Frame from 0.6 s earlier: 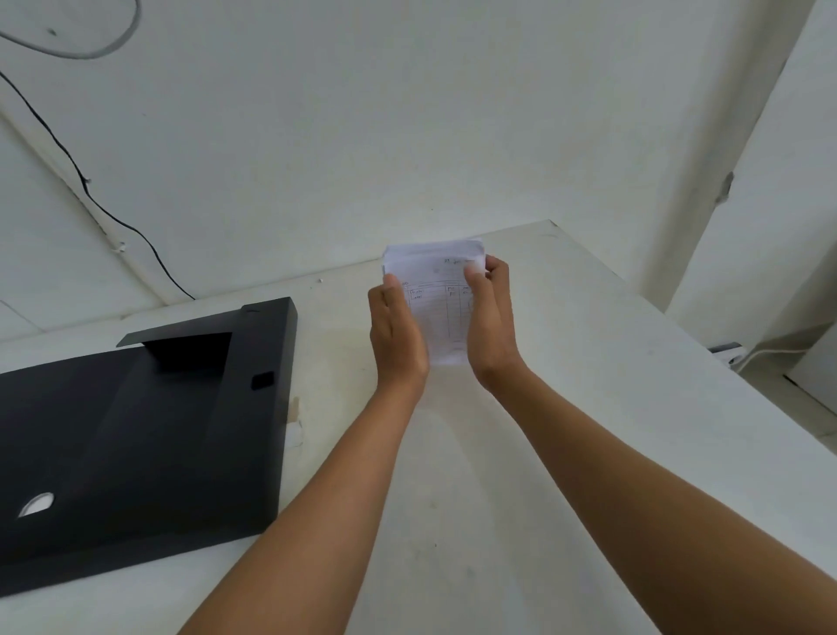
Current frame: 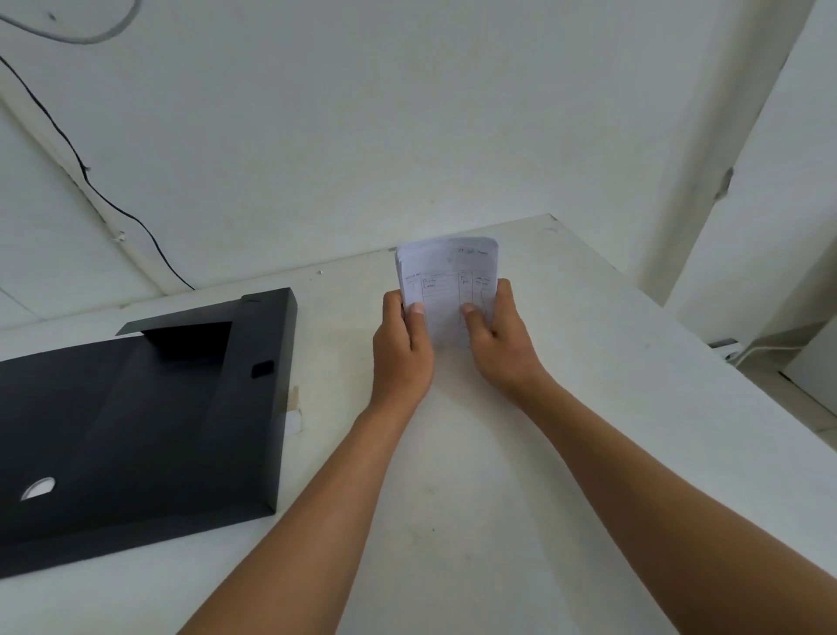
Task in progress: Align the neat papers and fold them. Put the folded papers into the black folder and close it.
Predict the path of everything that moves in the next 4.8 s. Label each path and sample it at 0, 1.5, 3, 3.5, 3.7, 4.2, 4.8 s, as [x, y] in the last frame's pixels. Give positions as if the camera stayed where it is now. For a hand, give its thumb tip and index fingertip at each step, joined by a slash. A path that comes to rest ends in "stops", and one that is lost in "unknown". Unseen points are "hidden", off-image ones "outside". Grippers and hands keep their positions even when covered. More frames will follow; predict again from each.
stack of white papers: [449, 289] [423, 278] [187, 393] [212, 390] [216, 390] [221, 390] [226, 391]
left hand: [413, 304]/[415, 313] [412, 325]/[423, 320] [157, 427]/[161, 418] [193, 427]/[188, 418] [203, 414]/[196, 409] outside outside
right hand: [471, 304]/[478, 300] [477, 287]/[469, 280] [246, 363]/[279, 335] [253, 365]/[283, 333] [263, 373]/[274, 354] [100, 406]/[121, 364] outside

